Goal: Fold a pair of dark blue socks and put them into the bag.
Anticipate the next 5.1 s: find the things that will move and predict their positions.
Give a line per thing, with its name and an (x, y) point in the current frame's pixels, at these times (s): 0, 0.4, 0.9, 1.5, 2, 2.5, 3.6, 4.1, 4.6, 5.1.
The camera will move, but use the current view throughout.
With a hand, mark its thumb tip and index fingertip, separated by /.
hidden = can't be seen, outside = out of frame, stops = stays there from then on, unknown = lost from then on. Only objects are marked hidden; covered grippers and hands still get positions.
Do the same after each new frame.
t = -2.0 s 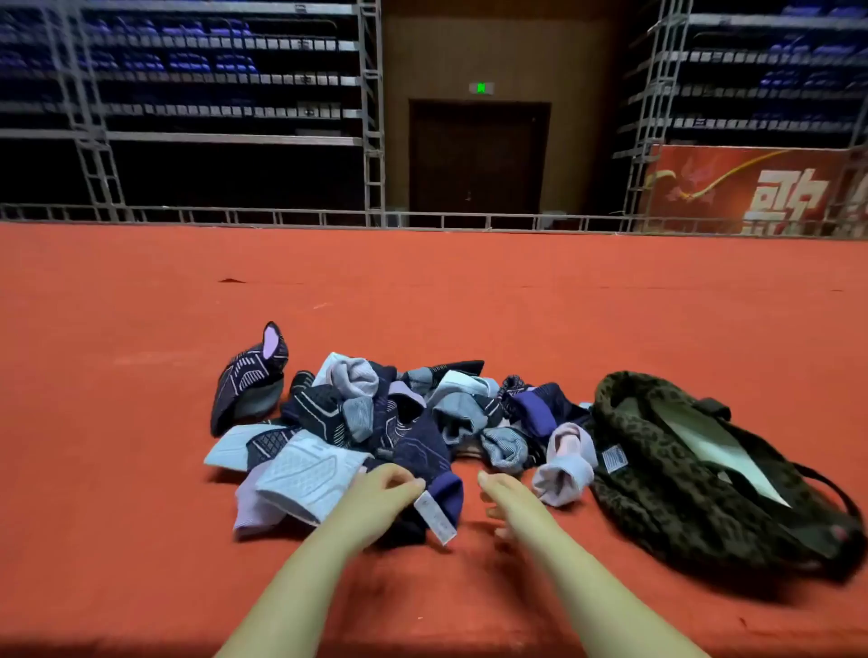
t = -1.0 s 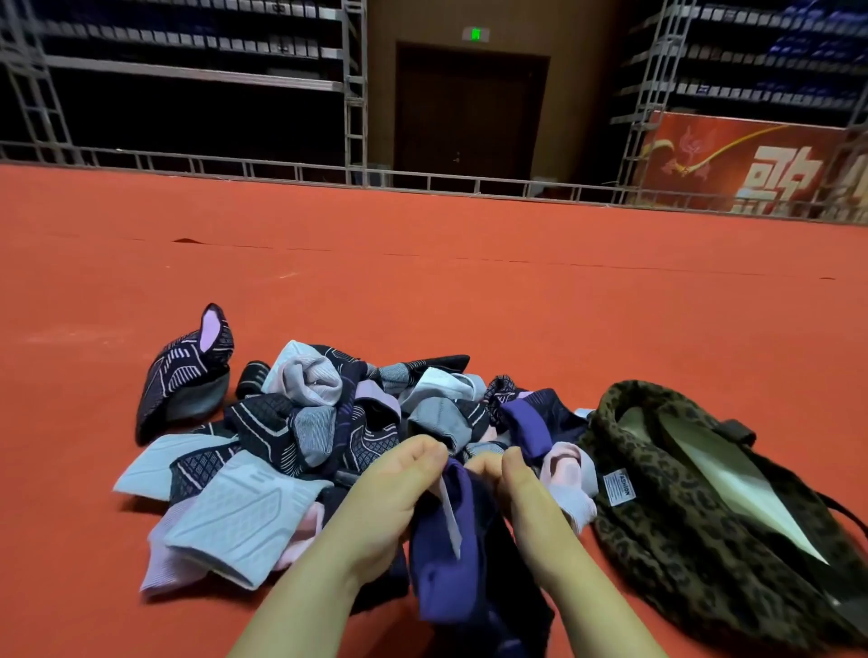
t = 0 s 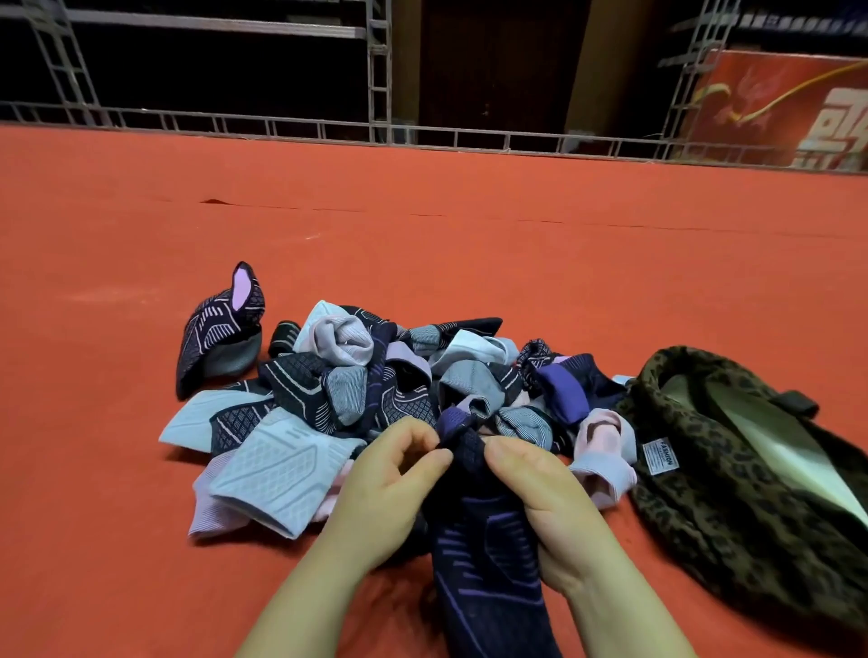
dark blue sock with purple pattern: (486, 549) (476, 534) (433, 546) (465, 502) (525, 333) (535, 545) (518, 565) (519, 564) (529, 591) (510, 596)
left hand: (452, 457)/(436, 462) (445, 423)/(441, 442) (459, 426)/(460, 435) (449, 400)/(423, 396) (473, 269)/(483, 245) (507, 605)/(521, 560) (504, 575)/(487, 500) (499, 622)/(494, 533) (499, 605)/(491, 571) (491, 577)/(462, 562)
right hand: (474, 448)/(443, 457) (501, 452)/(487, 450) (463, 452)/(448, 446) (530, 415)/(556, 418) (575, 259)/(588, 251) (572, 505)/(570, 486) (562, 536)/(591, 498) (535, 641)/(538, 562) (574, 609)/(562, 600) (534, 558)/(564, 578)

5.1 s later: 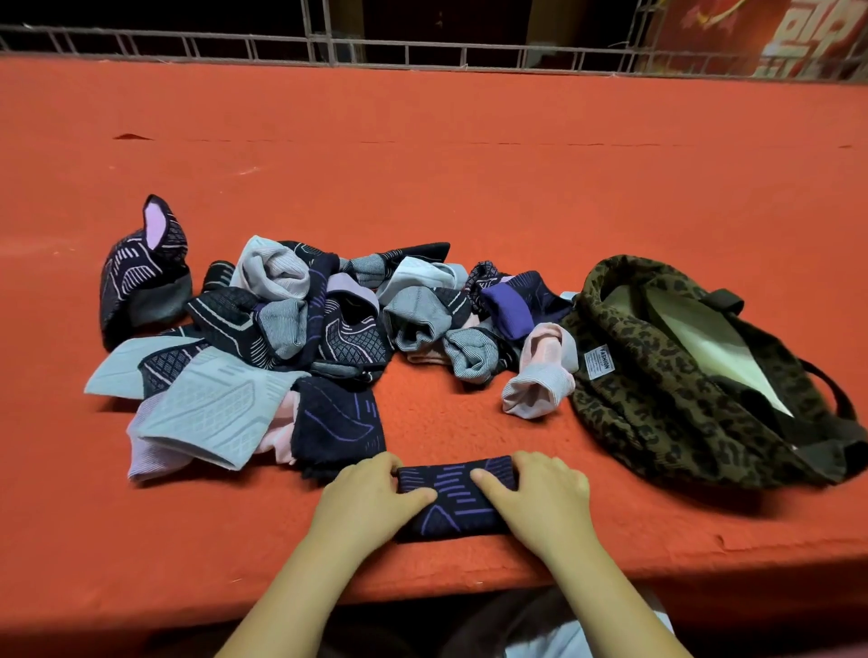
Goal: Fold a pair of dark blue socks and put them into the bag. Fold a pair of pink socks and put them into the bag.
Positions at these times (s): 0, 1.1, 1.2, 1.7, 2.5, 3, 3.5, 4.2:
dark blue sock with purple pattern: (456, 498) (661, 337) (652, 337) (631, 340) (656, 338) (648, 339) stops
pink sock with pale cuff: (541, 370) (541, 370) (541, 370) (541, 370) (541, 370) (542, 372) (465, 417) (429, 448)
left hand: (435, 483)/(409, 474) (672, 316)/(656, 319) (657, 325)/(623, 304) (643, 298)/(615, 293) (644, 319)/(636, 315) (523, 356)/(524, 367) (466, 408)/(462, 397) (417, 409)/(422, 400)
right hand: (476, 463)/(506, 478) (685, 313)/(679, 336) (677, 312)/(677, 332) (649, 310)/(654, 329) (683, 303)/(703, 328) (561, 361)/(580, 374) (481, 372)/(481, 381) (426, 405)/(441, 431)

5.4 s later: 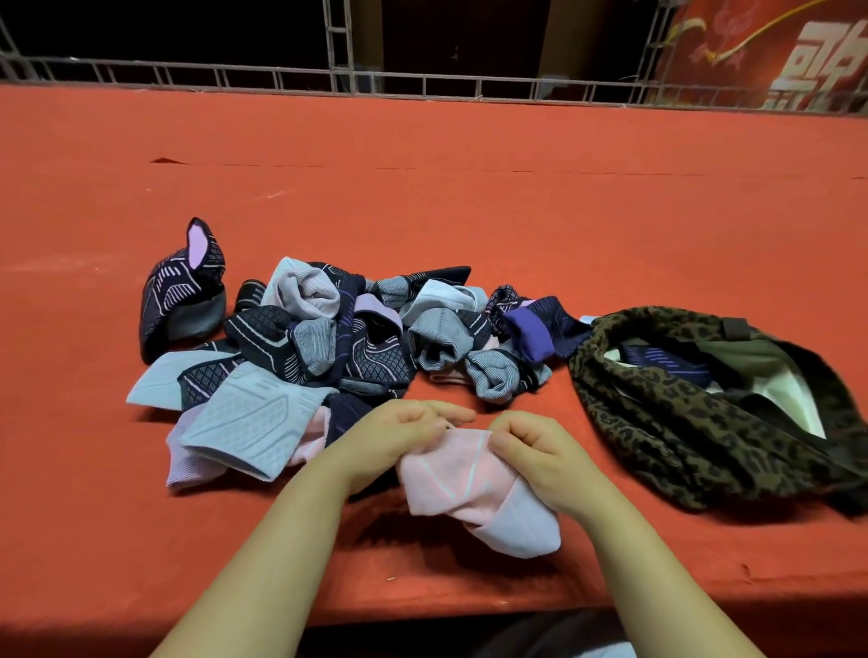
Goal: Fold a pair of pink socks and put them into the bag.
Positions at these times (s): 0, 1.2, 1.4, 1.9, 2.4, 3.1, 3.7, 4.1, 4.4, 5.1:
pink sock with pale cuff: (472, 486) (493, 429) (481, 441) (484, 440) (485, 449) (439, 480) (495, 486) (467, 510) (476, 515) (505, 498)
left hand: (457, 437)/(446, 454) (426, 382)/(422, 399) (409, 369)/(411, 381) (419, 347)/(433, 348) (481, 456)/(482, 443) (414, 425)/(396, 415) (426, 398)/(423, 382) (464, 446)/(456, 420) (449, 430)/(436, 437) (450, 447)/(444, 431)
right hand: (484, 438)/(496, 455) (522, 409)/(513, 428) (514, 405)/(510, 427) (511, 406)/(503, 422) (487, 424)/(480, 432) (443, 425)/(466, 472) (488, 395)/(477, 422) (474, 399)/(440, 428) (474, 405)/(433, 420) (523, 408)/(479, 409)

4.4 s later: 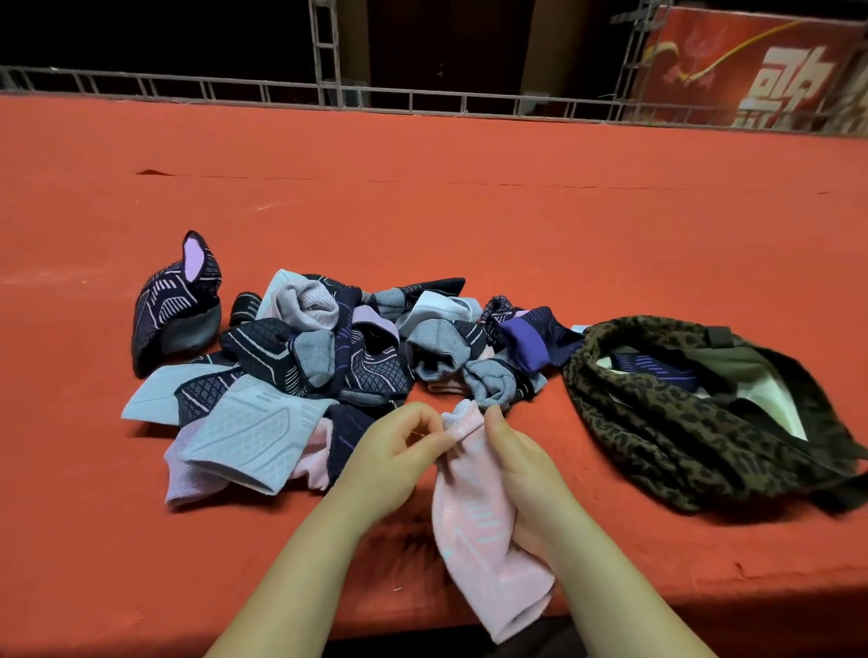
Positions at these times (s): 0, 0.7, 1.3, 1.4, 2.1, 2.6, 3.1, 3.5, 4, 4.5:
pink sock with pale cuff: (481, 522) (509, 506) (481, 496) (482, 505) (446, 484) (486, 356) (503, 485) (489, 484) (491, 480) (495, 477)
left hand: (456, 439)/(443, 446) (456, 455)/(449, 440) (402, 372)/(408, 400) (434, 373)/(429, 402) (431, 360)/(407, 381) (474, 355)/(481, 323) (492, 519)/(495, 524) (483, 505)/(481, 497) (489, 554)/(489, 474) (495, 549)/(493, 476)
right hand: (480, 414)/(439, 429) (529, 416)/(482, 418) (496, 432)/(520, 459) (491, 399)/(487, 432) (478, 393)/(505, 398) (504, 335)/(515, 337) (524, 448)/(531, 457) (494, 441)/(505, 436) (513, 535)/(499, 492) (524, 498)/(508, 484)

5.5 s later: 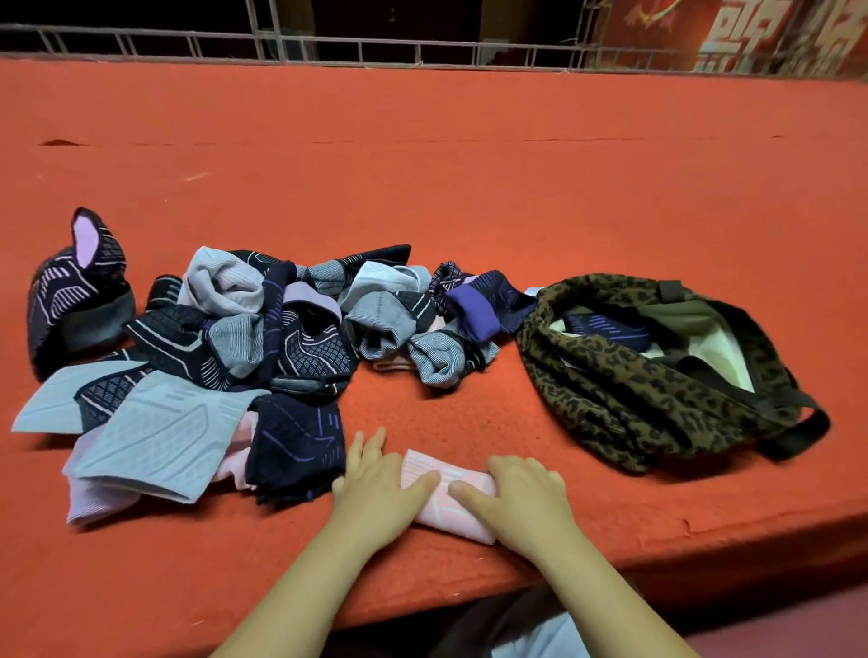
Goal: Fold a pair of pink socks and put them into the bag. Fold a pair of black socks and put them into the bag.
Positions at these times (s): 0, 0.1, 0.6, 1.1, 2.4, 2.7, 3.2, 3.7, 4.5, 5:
pink sock with pale cuff: (450, 498) (452, 495) (592, 368) (625, 354) stops
black patterned sock with gray cuff: (442, 357) (442, 357) (442, 357) (442, 357) (442, 357) (437, 355) (400, 431) (415, 451) (428, 431) (422, 411)
left hand: (434, 469)/(407, 468) (440, 463)/(422, 450) (575, 349)/(555, 338) (620, 330)/(587, 321) (425, 400)/(428, 405) (364, 382)/(381, 381) (398, 399)/(394, 394) (400, 419)/(398, 398) (400, 390)/(385, 401) (409, 407)/(407, 416)
right hand: (453, 474)/(489, 484) (456, 479)/(488, 489) (612, 377)/(620, 345) (646, 339)/(640, 355) (473, 362)/(474, 357) (428, 361)/(437, 360) (415, 398)/(407, 422) (420, 384)/(438, 408) (462, 367)/(456, 391) (459, 361)/(446, 383)

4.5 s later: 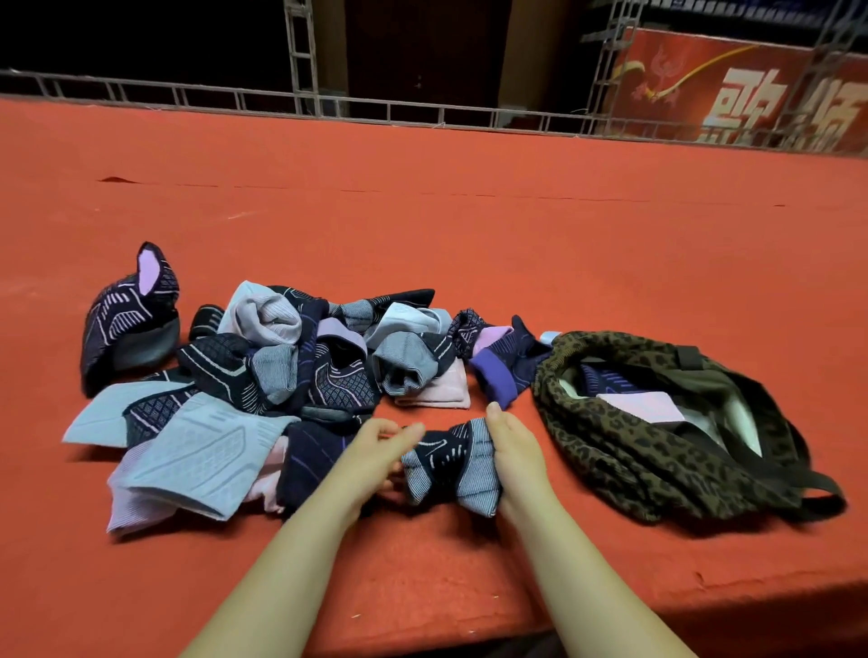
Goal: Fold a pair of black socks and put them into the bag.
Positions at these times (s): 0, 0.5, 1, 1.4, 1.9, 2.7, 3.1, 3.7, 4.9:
black patterned sock with gray cuff: (450, 464) (446, 445) (437, 471) (414, 459) (435, 464) (443, 488) (454, 502) (454, 526) (438, 513)
left hand: (426, 424)/(409, 434) (432, 440)/(430, 450) (408, 437)/(379, 423) (336, 393)/(346, 416) (449, 423)/(451, 457) (326, 390)/(349, 401) (396, 442)/(384, 460) (408, 455)/(412, 461) (369, 391)/(376, 424)
right hand: (484, 405)/(477, 427) (481, 400)/(470, 420) (490, 417)/(489, 445) (481, 417)/(484, 447) (465, 426)/(461, 447) (472, 434)/(472, 455) (474, 432)/(450, 448) (481, 460)/(431, 475) (466, 473)/(478, 495)

